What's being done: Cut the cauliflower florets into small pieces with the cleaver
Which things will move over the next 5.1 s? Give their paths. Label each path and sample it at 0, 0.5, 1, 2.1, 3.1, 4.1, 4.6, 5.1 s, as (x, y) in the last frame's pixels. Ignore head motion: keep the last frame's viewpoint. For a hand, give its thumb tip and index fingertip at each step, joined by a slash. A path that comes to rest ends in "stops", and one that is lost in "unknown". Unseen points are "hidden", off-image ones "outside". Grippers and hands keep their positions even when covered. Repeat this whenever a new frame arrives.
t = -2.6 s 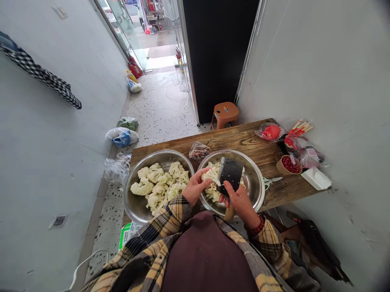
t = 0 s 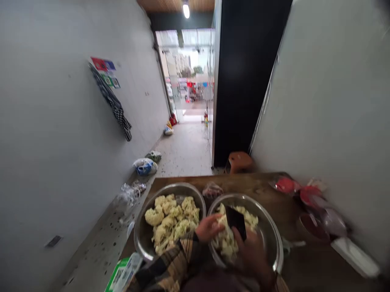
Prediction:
cleaver with wooden handle: (236, 224) (235, 220) (248, 221) (251, 221) (235, 223) (196, 226) (188, 228) (188, 230)
small cauliflower floret: (222, 221) (226, 216) (231, 217) (232, 216) hidden hidden hidden hidden
left hand: (225, 225)/(226, 218) (236, 225)/(235, 216) (235, 224)/(236, 219) (236, 225)/(236, 213) (173, 211)/(173, 212) (149, 222)/(153, 215) (160, 225)/(166, 217) (162, 235)/(168, 217)
right hand: (235, 226)/(231, 228) (235, 227)/(231, 225) (246, 225)/(245, 231) (248, 221)/(245, 228) (229, 225)/(227, 227) (190, 231)/(192, 236) (182, 234)/(186, 239) (184, 237)/(185, 243)

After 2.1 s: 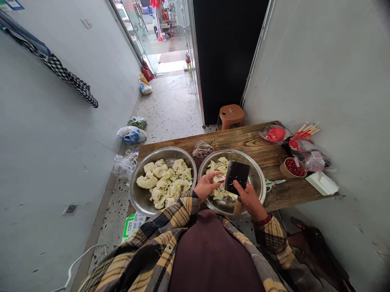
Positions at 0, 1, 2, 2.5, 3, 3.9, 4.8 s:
cleaver with wooden handle: (237, 180) (221, 183) (183, 192) (175, 194) (176, 196) (158, 193) (165, 173)
large cauliflower chunk: hidden hidden hidden (152, 195) (158, 193) (155, 187) (156, 181)
left hand: (222, 186)/(222, 175) (159, 181)/(160, 181) (138, 193)/(141, 186) (148, 196)/(152, 188) (153, 202)/(156, 186) (145, 184)/(156, 181) (155, 186)/(156, 174)
right hand: (234, 181)/(231, 186) (215, 187)/(214, 187) (176, 198)/(181, 200) (170, 201)/(175, 203) (172, 203)/(176, 206) (163, 199)/(159, 192) (162, 188)/(166, 186)

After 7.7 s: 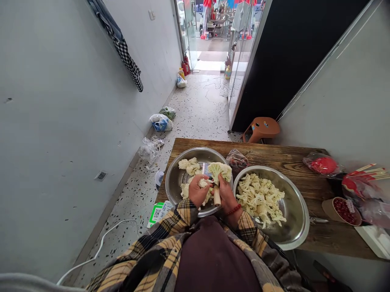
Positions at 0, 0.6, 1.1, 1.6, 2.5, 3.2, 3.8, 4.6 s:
cleaver with wooden handle: (214, 180) (221, 168) (219, 174) (217, 177) (215, 182) (215, 178) (214, 173) (220, 164)
large cauliflower chunk: (220, 171) (216, 172) (203, 167) (206, 169) (214, 173) (214, 172) (215, 171) (209, 172)
left hand: (208, 184)/(208, 180) (213, 182)/(206, 173) (201, 170)/(203, 170) (200, 172)/(204, 170) (214, 179)/(208, 167) (203, 183)/(202, 171) (210, 178)/(208, 179) (205, 173)/(205, 170)
right hand: (219, 173)/(212, 178) (217, 177)/(218, 186) (217, 175)/(212, 181) unknown

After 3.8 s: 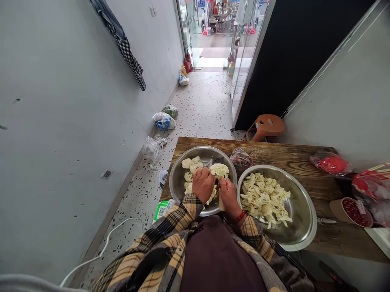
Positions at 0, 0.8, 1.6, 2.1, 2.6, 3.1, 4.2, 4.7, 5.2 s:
cleaver with wooden handle: (218, 172) (225, 163) (223, 166) (222, 170) (219, 164) (222, 177) (226, 172) (210, 181) (202, 185)
large cauliflower chunk: (219, 170) (213, 171) (212, 174) (216, 171) (214, 173) (224, 169) hidden hidden hidden
medium cauliflower floret: hidden hidden hidden hidden hidden hidden (190, 172) (198, 179) (200, 181)
left hand: (215, 177)/(212, 178) (209, 173)/(209, 169) (212, 178)/(211, 167) (210, 176)/(208, 166) (215, 176)/(210, 167) (209, 180)/(206, 167) (198, 177)/(192, 168) (204, 185)/(200, 176) unknown
right hand: (221, 178)/(218, 185) (225, 182)/(220, 175) (224, 182)/(220, 175) (222, 178)/(218, 182) (218, 183)/(217, 184) (229, 175)/(221, 182) (231, 180)/(233, 169) (219, 192)/(214, 184) (216, 193)/(209, 187)

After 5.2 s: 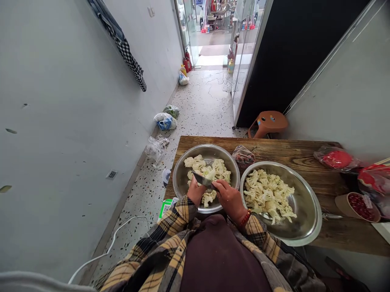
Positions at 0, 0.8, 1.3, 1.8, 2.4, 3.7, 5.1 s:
cleaver with wooden handle: (205, 182) (209, 182) (210, 180) (224, 170) (218, 174) hidden (251, 188)
right hand: (219, 190)/(212, 184) (217, 190)/(211, 177) (214, 185)/(210, 178) (222, 171)/(221, 179) (219, 180)/(215, 178) unknown

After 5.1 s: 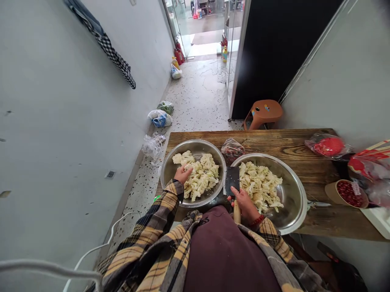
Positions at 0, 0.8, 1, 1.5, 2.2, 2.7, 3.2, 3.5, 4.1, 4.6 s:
cleaver with wooden handle: (233, 183) (234, 173) (234, 173) (228, 175) (260, 181) (242, 188) (241, 192) (242, 189) (268, 181) (260, 192)
fan-shaped cauliflower floret: (188, 167) (200, 173) (201, 174) (206, 175) (207, 174) (217, 175) (225, 181) (228, 182) (231, 180) (238, 180)
left hand: (195, 168)/(193, 166) (203, 177)/(201, 168) (205, 176)/(201, 168) (210, 179)/(203, 173) (206, 176)/(207, 169) (219, 182)/(218, 168) (230, 189)/(229, 174) (234, 190)/(231, 175) (235, 186)/(233, 175) (242, 186)/(240, 173)
right hand: (230, 187)/(231, 190) (227, 182)/(225, 189) (226, 180)/(220, 183) (221, 183)/(219, 191) (259, 190)/(259, 192) (240, 196)/(234, 191) (240, 200)/(232, 189) (242, 197)/(236, 188) (264, 188)/(259, 192) (261, 202)/(253, 198)

